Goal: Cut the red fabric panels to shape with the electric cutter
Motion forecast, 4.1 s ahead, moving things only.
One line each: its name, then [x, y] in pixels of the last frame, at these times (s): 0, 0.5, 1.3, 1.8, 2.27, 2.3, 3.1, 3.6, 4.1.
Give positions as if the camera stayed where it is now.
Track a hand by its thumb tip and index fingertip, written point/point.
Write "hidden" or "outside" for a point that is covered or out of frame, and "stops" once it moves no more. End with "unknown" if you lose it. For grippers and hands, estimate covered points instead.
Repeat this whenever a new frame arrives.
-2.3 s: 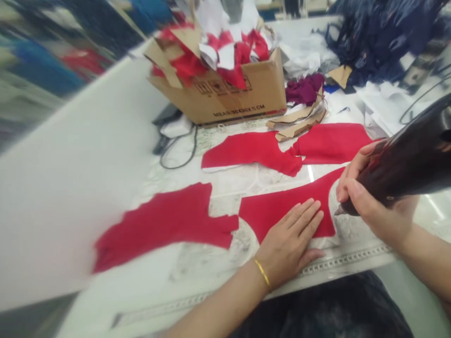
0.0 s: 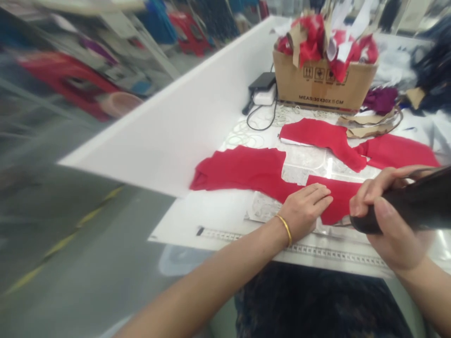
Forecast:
black electric cutter: [412, 202] [436, 205] outside outside [430, 156] [425, 148] [373, 117] [370, 118] [370, 135]
red fabric panel: [340, 199] [345, 201] [351, 203] [354, 204] [351, 208] [352, 209] [342, 206] [342, 207] [338, 207]
left hand: [317, 201]/[332, 200] [314, 200]/[330, 201] [314, 199]/[330, 201] [315, 199]/[329, 198] [306, 217]/[326, 211] [306, 217]/[327, 211] [317, 219]/[329, 210] [316, 219]/[328, 211] [293, 204]/[312, 187]
right hand: [368, 196]/[376, 176] [394, 196]/[409, 177] [412, 200]/[432, 191] [438, 203]/outside [381, 157]/[402, 143] [373, 152]/[393, 138] [321, 131]/[339, 120] [323, 132]/[337, 127] [320, 145]/[336, 131]

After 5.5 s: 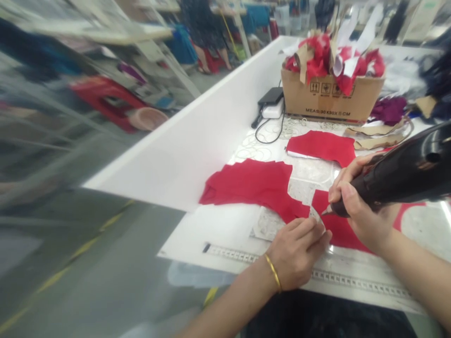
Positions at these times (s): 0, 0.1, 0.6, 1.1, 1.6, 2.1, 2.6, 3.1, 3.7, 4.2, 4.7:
black electric cutter: [397, 173] [398, 174] [410, 193] [411, 200] [424, 143] [416, 149] [443, 153] outside outside outside outside
red fabric panel: [349, 230] [349, 230] [348, 231] [345, 229] [368, 229] [362, 226] [364, 225] [367, 222] [359, 212] [352, 213] [350, 212]
left hand: [320, 242]/[331, 238] [320, 242]/[330, 238] [322, 244]/[330, 243] [324, 249]/[327, 254] [348, 220]/[353, 218] [340, 217]/[347, 215] [351, 227]/[355, 219] [352, 228]/[358, 222] [363, 238]/[375, 230] [382, 241]/[396, 231] [379, 240]/[394, 231]

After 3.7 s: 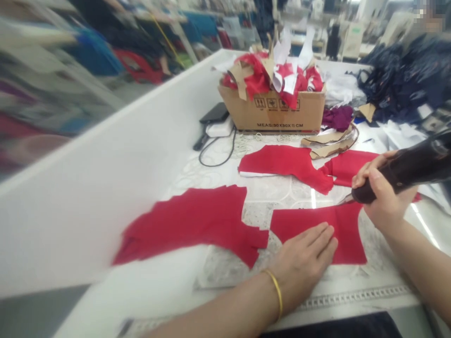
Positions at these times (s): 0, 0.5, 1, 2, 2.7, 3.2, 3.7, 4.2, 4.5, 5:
black electric cutter: [405, 169] [416, 167] [417, 168] [442, 160] [442, 151] hidden hidden hidden [434, 193] [434, 193]
red fabric panel: [321, 225] [317, 226] [315, 225] [315, 226] [330, 236] [314, 288] [240, 257] [200, 243] [213, 222] [213, 222]
left hand: [325, 253]/[337, 241] [344, 250]/[356, 236] [342, 250]/[354, 236] [344, 251]/[357, 239] [294, 217]/[292, 220] [276, 276]/[269, 282] [173, 253]/[178, 257] [140, 235]/[154, 245] [177, 237]/[190, 219] [219, 211]/[219, 196]
right hand: [368, 169]/[382, 158] [380, 165]/[396, 155] [381, 165]/[396, 156] [403, 155]/[416, 153] [403, 155]/[432, 150] unknown

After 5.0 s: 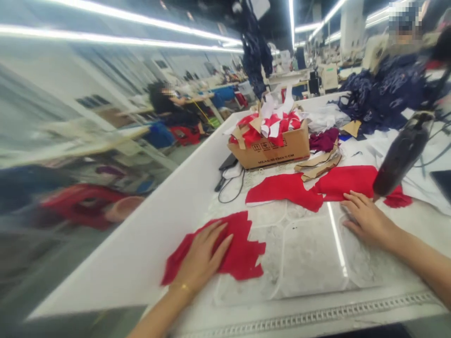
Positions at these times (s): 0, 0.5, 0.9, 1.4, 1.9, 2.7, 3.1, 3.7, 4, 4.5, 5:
red fabric panel: [349, 181] [353, 182] [354, 203] [333, 230] [333, 229] [330, 227] [330, 226] [331, 232] [326, 232] [308, 242] [323, 249]
left hand: [230, 239]/[231, 226] [326, 204]/[327, 201] [309, 230]/[316, 232] [267, 258]/[287, 247] [290, 262]/[288, 252] [302, 240]/[291, 244] [306, 276]/[311, 260] [303, 283]/[308, 257] [329, 293]/[330, 254] [375, 317]/[366, 258] [318, 254]/[321, 240]
right hand: [345, 217]/[340, 205] [356, 205]/[350, 194] [363, 200]/[356, 196] [351, 211]/[351, 204] [352, 211]/[350, 202] [358, 216]/[341, 215] [359, 214]/[342, 213] [357, 208]/[343, 209] [355, 209]/[342, 207] [340, 213]/[334, 211] [320, 204]/[317, 209]

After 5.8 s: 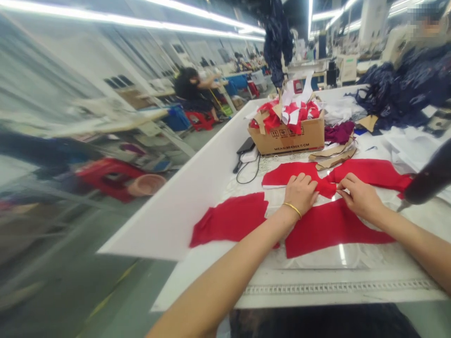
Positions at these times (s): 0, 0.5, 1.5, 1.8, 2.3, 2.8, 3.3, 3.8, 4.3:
black electric cutter: [430, 177] [430, 177] [430, 177] [430, 177] [430, 177] [430, 177] [430, 177] [434, 157] outside
red fabric panel: [292, 175] [292, 175] [299, 176] [298, 176] [323, 221] [325, 225] [325, 225] [320, 226] [321, 227]
left hand: [316, 192]/[316, 189] [323, 197]/[324, 195] [304, 190]/[303, 183] [313, 191]/[313, 185] [287, 222]/[295, 222] [290, 239]/[301, 238] [288, 239]/[299, 235] [386, 290]/[387, 253] [413, 308]/[403, 252]
right hand: [339, 189]/[337, 193] [334, 191]/[332, 194] [341, 184]/[343, 189] [341, 193]/[343, 199] [386, 229]/[381, 234] [401, 232]/[394, 233] [404, 230]/[396, 233] [384, 180]/[401, 163] [409, 188]/[419, 176]

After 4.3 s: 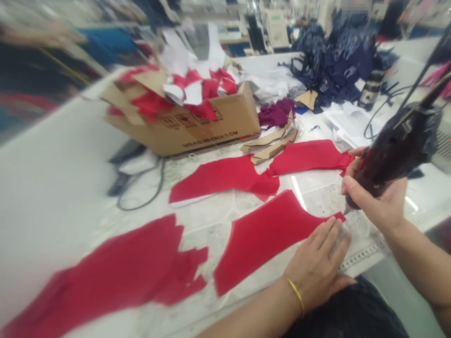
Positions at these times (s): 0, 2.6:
black electric cutter: [395, 150] [321, 133]
left hand: [360, 285]/[348, 234] [315, 265]/[301, 226]
right hand: [343, 175]/[351, 159] [272, 150]/[288, 138]

